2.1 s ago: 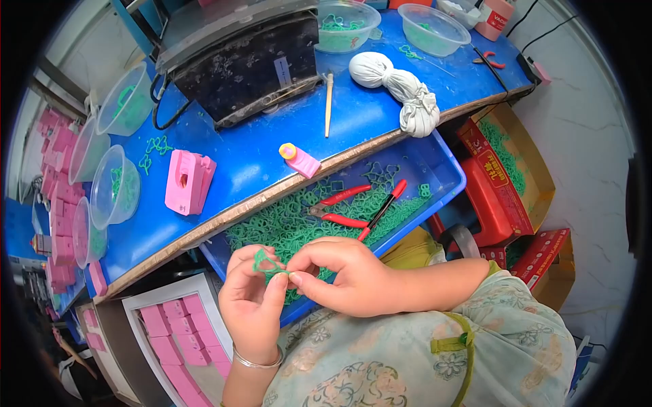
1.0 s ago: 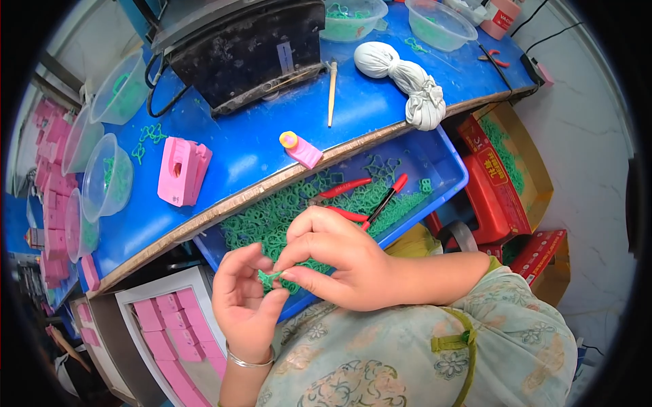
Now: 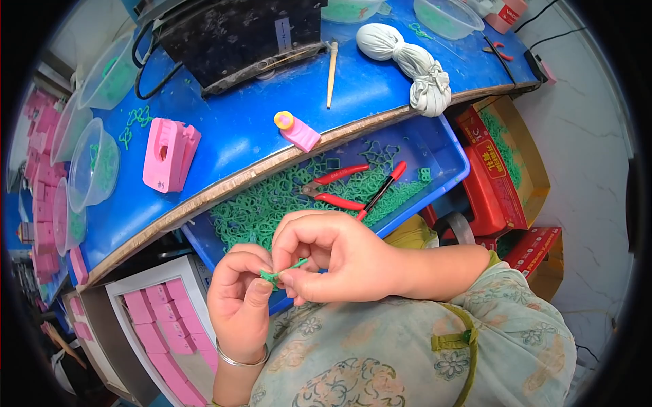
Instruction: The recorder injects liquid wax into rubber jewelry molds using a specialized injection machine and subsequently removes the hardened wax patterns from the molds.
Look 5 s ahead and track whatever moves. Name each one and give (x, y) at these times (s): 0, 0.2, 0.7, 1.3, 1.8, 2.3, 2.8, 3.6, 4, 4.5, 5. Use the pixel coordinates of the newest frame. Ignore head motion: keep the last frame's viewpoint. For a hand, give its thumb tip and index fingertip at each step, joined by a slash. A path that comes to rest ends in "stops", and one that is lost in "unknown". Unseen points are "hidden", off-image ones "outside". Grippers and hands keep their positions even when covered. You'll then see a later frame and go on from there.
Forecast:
green wax ring pattern: (277, 275) (277, 275) (275, 273) (275, 274) (273, 273) (254, 261) (253, 270) (255, 264) (255, 264) (289, 180) hidden
left hand: (267, 279)/(263, 270) (269, 279)/(264, 269) (264, 277)/(261, 268) (264, 277)/(261, 268) (263, 277)/(257, 265) (223, 262)/(240, 253) (251, 263)/(250, 257) (266, 269)/(254, 261) (263, 275)/(254, 271) (254, 272)/(244, 271) (190, 179)/(149, 158)
right hand: (285, 281)/(282, 274) (287, 281)/(282, 275) (286, 284)/(280, 275) (287, 278)/(279, 273) (289, 277)/(275, 271) (277, 262)/(276, 264) (279, 272)/(279, 273) (285, 269)/(283, 264) (285, 268)/(287, 264) (331, 186)/(334, 181) (359, 67)/(370, 48)

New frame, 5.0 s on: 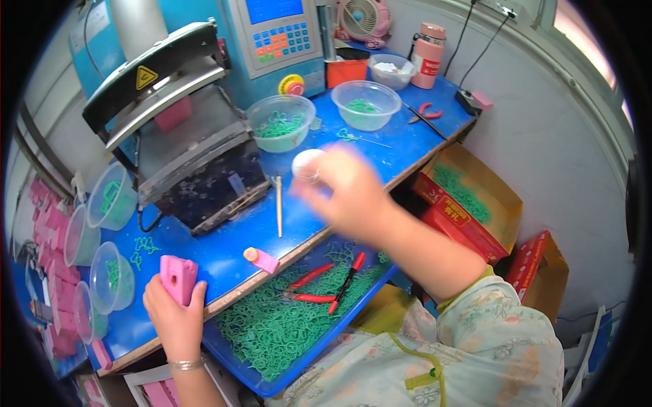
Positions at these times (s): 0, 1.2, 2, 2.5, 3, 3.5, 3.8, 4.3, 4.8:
small pink rubber mold marked #5: (178, 279) (244, 345) (279, 358) (294, 369) (281, 354) (279, 354) (277, 352) (263, 342) (262, 342)
pink mold core with yellow tip: (262, 260) (266, 347) (279, 352) (286, 354) (275, 348) (277, 350) (273, 348) hidden hidden
left hand: (195, 289)/(161, 274) (261, 337)/(246, 323) (270, 350)/(265, 335) (302, 363)/(285, 351) (285, 353)/(273, 341) (270, 350)/(263, 337) (270, 350)/(262, 329) (259, 349)/(252, 318) (271, 352)/(255, 326)
right hand: (299, 196)/(303, 178) (268, 353)/(259, 347) (294, 353)/(287, 338) (266, 344)/(284, 337) (278, 346)/(275, 335) (285, 353)/(285, 337) (283, 352)/(278, 334) (277, 347)/(269, 326) (275, 345)/(271, 318)

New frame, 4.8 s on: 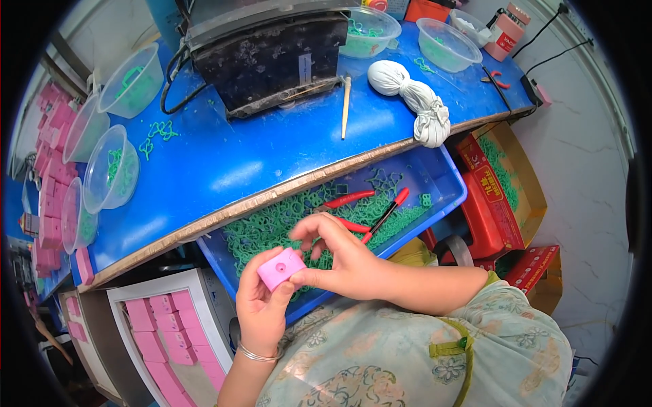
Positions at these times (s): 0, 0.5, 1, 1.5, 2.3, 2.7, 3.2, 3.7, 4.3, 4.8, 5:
small pink rubber mold marked #5: (281, 270) (296, 265) (186, 274) (113, 237) (296, 250) (289, 274) (283, 71) outside hidden hidden hidden
clear plastic plate: (267, 14) (267, 14) (261, 12) (288, 121) (294, 241) (313, 252) (305, 172) (274, 22) (257, 24) (248, 23) (242, 26)
small pink rubber mold: outside outside outside (280, 48) (208, 156) (208, 156) (208, 156) (217, 154) (221, 151) (224, 152) (223, 157)
left hand: (291, 283)/(275, 249) (314, 301)/(256, 237) (193, 296)/(196, 239) (189, 243)/(79, 185) (306, 273)/(302, 255) (312, 300)/(301, 299) (222, 186)/(176, 152) (243, 171)/(194, 139) (239, 172)/(182, 132) (237, 172)/(173, 128) (233, 177)/(166, 136)
right hand: (295, 275)/(297, 241) (301, 240)/(271, 247) (319, 23)/(272, 62) (382, 162)/(307, 123) (346, 295)/(303, 264) (349, 306)/(306, 281) (418, 231)/(331, 187) outside/(303, 5) outside/(307, 31) outside/(310, 36) outside/(300, 34)

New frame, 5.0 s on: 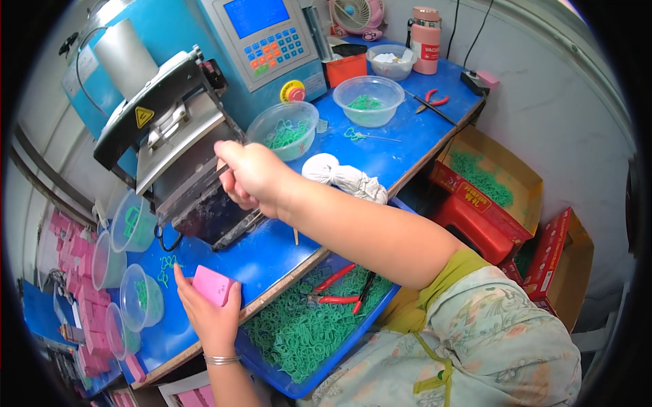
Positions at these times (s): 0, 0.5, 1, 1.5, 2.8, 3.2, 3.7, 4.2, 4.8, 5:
clear plastic plate: (192, 181) (197, 179) (203, 170) (191, 165) (202, 168) stops
small pink rubber mold: (213, 286) outside outside hidden hidden hidden hidden hidden hidden hidden
large flat pink rubber mold: (191, 402) (191, 402) (191, 402) (191, 402) (214, 377) (271, 363) (275, 354) (264, 350) (214, 295) (221, 291)
green wax bangle pattern: hidden hidden hidden hidden hidden hidden hidden (256, 356) (202, 298) (212, 302)
left hand: (233, 288)/(174, 269) outside outside (227, 391)/(201, 392) (241, 388)/(220, 387) (323, 400)/(244, 338) (313, 382)/(253, 326) (259, 380)/(243, 338) (181, 298)/(178, 286) (189, 285)/(183, 267)
right hand: (218, 145)/(228, 181) (231, 121)/(255, 159) (235, 125)/(254, 152) (237, 126)/(255, 156) (242, 374)/(233, 347) (264, 334)/(257, 357) (284, 378)/(253, 313) (283, 352)/(253, 310) (227, 295)/(194, 259) (226, 305)/(199, 286)

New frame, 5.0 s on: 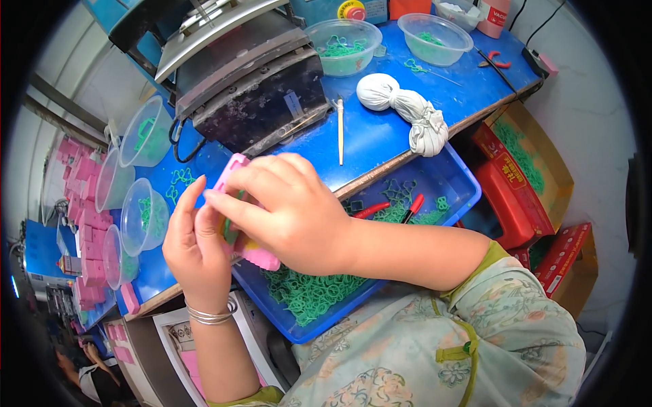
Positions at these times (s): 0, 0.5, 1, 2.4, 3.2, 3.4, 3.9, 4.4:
small pink rubber mold marked #5: hidden hidden hidden hidden (209, 27) (209, 27) (227, 26) hidden
clear plastic plate: (240, 63) (240, 63) (240, 63) (240, 63) (240, 63) (240, 63) (250, 86) (305, 274)
large flat pink rubber mold: (242, 214) (240, 217) (244, 212) (275, 285) (279, 302) (268, 266) (168, 287) (253, 216)
green wax bangle pattern: (228, 228) (228, 226) (252, 241) hidden hidden hidden hidden hidden
left hand: (202, 205)/(198, 182) (193, 204)/(195, 184) (190, 201)/(190, 186) (290, 334)/(258, 264) (285, 331)/(243, 289) (302, 285)/(237, 267) (149, 342)/(158, 265) (279, 257)/(206, 186)
right hand: (245, 232)/(215, 206) (259, 230)/(243, 215) (288, 226)/(284, 218) (309, 291)/(290, 251) (306, 309)/(280, 275) (280, 281)/(266, 250) (293, 73)/(260, 109) (343, 291)/(300, 253)

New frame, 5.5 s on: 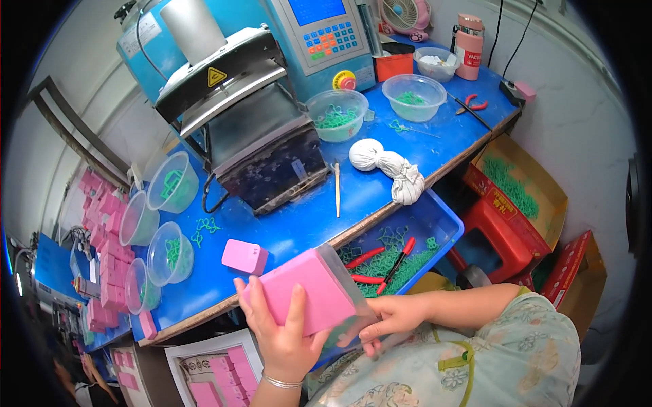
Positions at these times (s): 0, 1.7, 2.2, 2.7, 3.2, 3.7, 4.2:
small pink rubber mold marked #5: (244, 256) outside outside outside hidden hidden hidden
clear plastic plate: (331, 300) (275, 112) (272, 115) (258, 137) stops
large flat pink rubber mold: (205, 394) (205, 394) (205, 394) (190, 384) (293, 321) (295, 313) (257, 283)
left hand: (332, 321)/(303, 288) outside outside/(210, 406) (213, 395)/(183, 383) (320, 368)/(221, 324) (310, 345)/(283, 299) (201, 299)/(213, 295)
right hand: (362, 337)/(336, 330) (328, 89)/(315, 96) (320, 92)/(308, 100) (310, 243)/(304, 243) (285, 341)/(271, 275) (296, 337)/(280, 263) (287, 288)/(280, 234)

